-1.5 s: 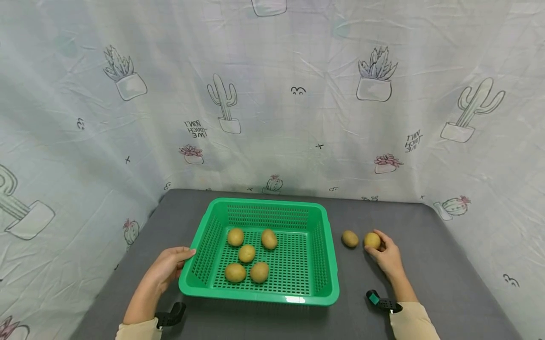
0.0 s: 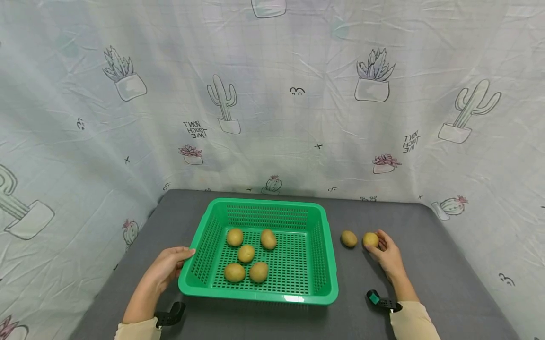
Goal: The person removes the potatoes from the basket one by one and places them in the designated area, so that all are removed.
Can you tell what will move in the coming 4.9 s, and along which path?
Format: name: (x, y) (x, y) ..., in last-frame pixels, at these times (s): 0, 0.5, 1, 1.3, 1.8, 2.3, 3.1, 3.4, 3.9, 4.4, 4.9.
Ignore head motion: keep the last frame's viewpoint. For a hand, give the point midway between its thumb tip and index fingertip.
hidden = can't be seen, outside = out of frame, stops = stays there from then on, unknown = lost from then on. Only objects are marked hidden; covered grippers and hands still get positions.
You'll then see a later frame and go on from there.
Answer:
right hand: (372, 239) (376, 237) (377, 237) (373, 233) (364, 226) (351, 226) (328, 224) (313, 218) (285, 210) (270, 206) (260, 205)

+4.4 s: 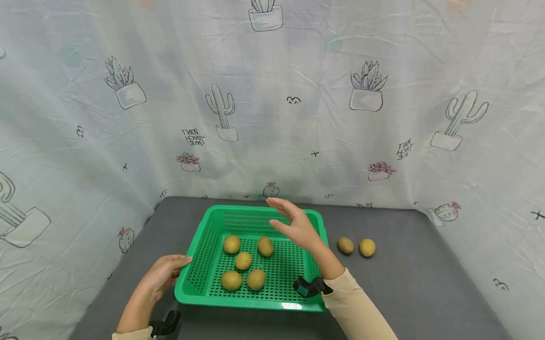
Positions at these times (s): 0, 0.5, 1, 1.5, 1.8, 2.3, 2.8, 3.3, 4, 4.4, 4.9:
yellow potato: (266, 246) (266, 246) (266, 246) (266, 246) (267, 247) (266, 245) (265, 247) (264, 246) (263, 238) (261, 231) (262, 222)
right hand: (267, 212) (257, 211) (258, 222) (258, 238) (261, 243) (259, 246) (257, 249) (256, 250) (255, 239) (253, 232) (255, 222)

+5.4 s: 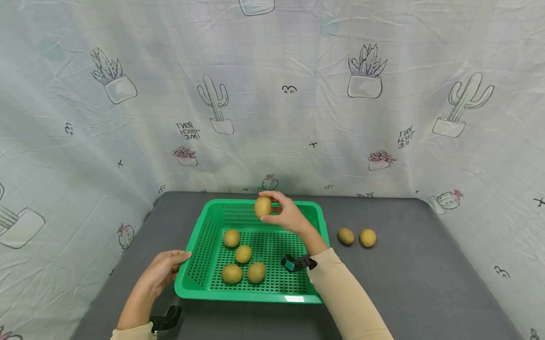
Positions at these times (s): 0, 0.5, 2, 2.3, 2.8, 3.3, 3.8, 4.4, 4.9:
yellow potato: (263, 208) (276, 198) (347, 208) (359, 214) (370, 226) (385, 232) (387, 239) stops
right hand: (256, 207) (272, 197) (346, 207) (359, 212) (371, 224) (385, 229) (389, 237) stops

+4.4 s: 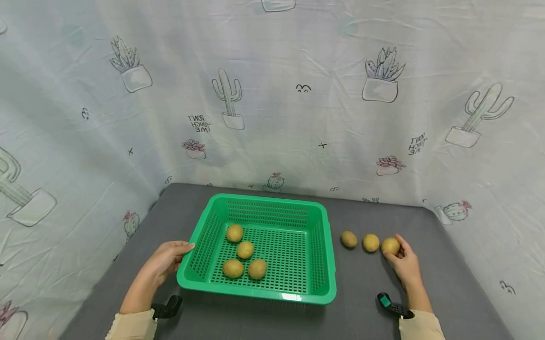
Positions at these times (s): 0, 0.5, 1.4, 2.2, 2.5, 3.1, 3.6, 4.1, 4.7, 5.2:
right hand: (392, 245) (395, 246) (407, 244) (350, 209) (317, 202) (265, 206) (249, 221) (246, 253) (248, 266) (249, 270)

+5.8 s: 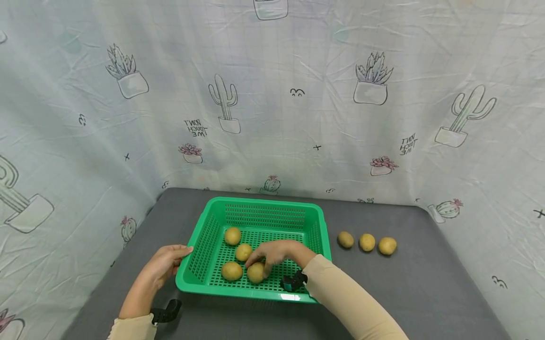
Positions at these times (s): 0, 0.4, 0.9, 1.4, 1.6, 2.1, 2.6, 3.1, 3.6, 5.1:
yellow potato: (256, 273) (256, 273) (255, 265) (255, 250) (256, 244) (258, 229) (262, 216) (268, 207) (281, 200) (352, 210)
right hand: (250, 275) (250, 274) (249, 267) (249, 253) (250, 246) (252, 229) (256, 215) (264, 206) (276, 199) (351, 209)

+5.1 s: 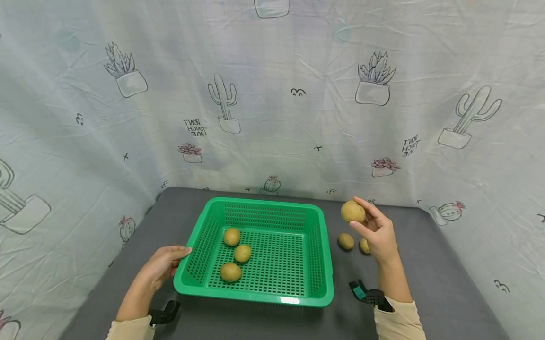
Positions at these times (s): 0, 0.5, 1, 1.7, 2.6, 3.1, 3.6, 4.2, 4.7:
yellow potato: (353, 212) (378, 220) (394, 230) (408, 242) (409, 251) stops
right hand: (352, 211) (377, 219) (395, 228) (408, 239) (410, 249) (411, 250) (414, 251) (418, 252) (420, 252)

